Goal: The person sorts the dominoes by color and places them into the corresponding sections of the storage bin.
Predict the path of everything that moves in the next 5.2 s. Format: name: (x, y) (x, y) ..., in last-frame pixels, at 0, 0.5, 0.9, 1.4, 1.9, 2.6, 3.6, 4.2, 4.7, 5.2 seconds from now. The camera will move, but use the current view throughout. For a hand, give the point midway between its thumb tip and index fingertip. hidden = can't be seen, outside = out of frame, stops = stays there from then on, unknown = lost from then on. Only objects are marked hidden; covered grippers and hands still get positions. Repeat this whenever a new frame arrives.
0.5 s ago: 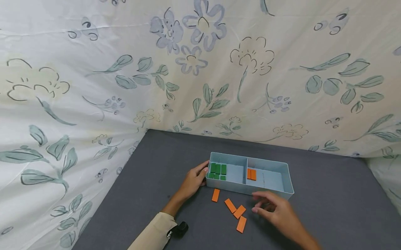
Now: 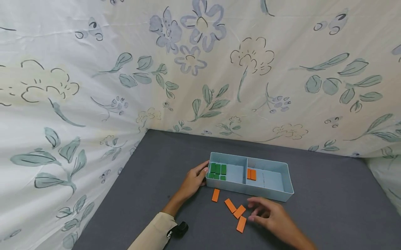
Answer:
orange domino: (241, 224) (241, 224) (241, 224) (241, 224) (245, 217) (246, 209) (258, 191) (264, 183) (266, 179) (266, 176)
right hand: (249, 211) (245, 216) (240, 220) (237, 224) (243, 217) (248, 208) (261, 191) (268, 184) (269, 179) (271, 175)

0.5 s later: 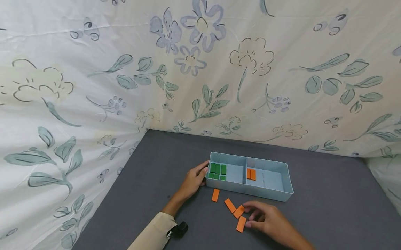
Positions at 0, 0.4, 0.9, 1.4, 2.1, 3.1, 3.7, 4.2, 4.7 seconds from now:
orange domino: (241, 224) (241, 224) (241, 224) (245, 217) (245, 210) (257, 192) (263, 183) (265, 180) (266, 176)
right hand: (245, 216) (240, 220) (237, 224) (243, 217) (247, 209) (261, 192) (267, 184) (269, 179) (270, 175)

